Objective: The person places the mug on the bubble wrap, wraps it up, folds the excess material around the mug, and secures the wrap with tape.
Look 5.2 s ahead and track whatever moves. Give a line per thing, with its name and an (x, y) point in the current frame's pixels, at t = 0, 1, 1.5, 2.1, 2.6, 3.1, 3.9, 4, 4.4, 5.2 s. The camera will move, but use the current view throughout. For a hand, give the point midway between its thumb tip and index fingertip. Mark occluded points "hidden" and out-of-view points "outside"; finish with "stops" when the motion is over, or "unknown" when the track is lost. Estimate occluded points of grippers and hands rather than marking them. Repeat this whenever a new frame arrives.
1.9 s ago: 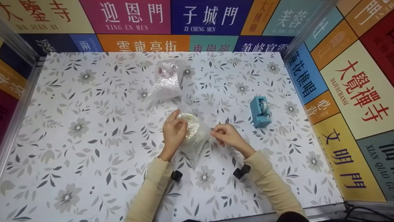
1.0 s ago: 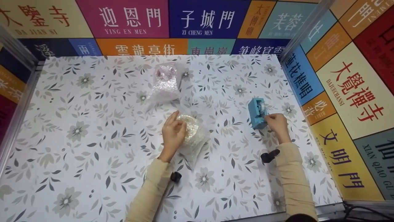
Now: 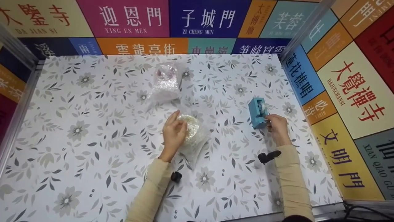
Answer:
strip of clear tape: hidden (263, 122) (263, 126) (254, 125) (236, 123) (203, 123) (189, 122) (189, 122) (188, 122) hidden
right hand: (268, 114) (270, 125) (269, 130) (259, 122) (242, 119) (211, 121) (197, 122) (196, 121) (194, 119) (193, 118)

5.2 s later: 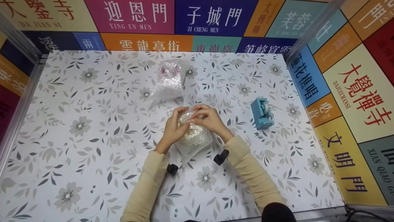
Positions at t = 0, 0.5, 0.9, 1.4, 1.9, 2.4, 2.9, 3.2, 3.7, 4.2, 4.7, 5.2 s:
left hand: (191, 114) (189, 115) (189, 115) (189, 115) (190, 113) (190, 114) (189, 114) (190, 114) (187, 115) (174, 118) (174, 128) (182, 127)
right hand: (196, 117) (196, 115) (196, 113) (197, 112) (198, 115) (199, 119) (197, 118) (197, 119) (198, 117) (203, 110) (204, 116) (205, 119)

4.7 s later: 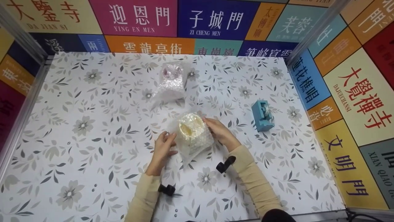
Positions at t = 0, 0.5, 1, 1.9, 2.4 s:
yellow mug in bubble wrap: (193, 134) (194, 134) (205, 125) (217, 88) (215, 82)
left hand: (175, 129) (183, 128) (195, 116) (208, 78) (206, 71)
right hand: (205, 117) (206, 120) (219, 113) (232, 80) (228, 73)

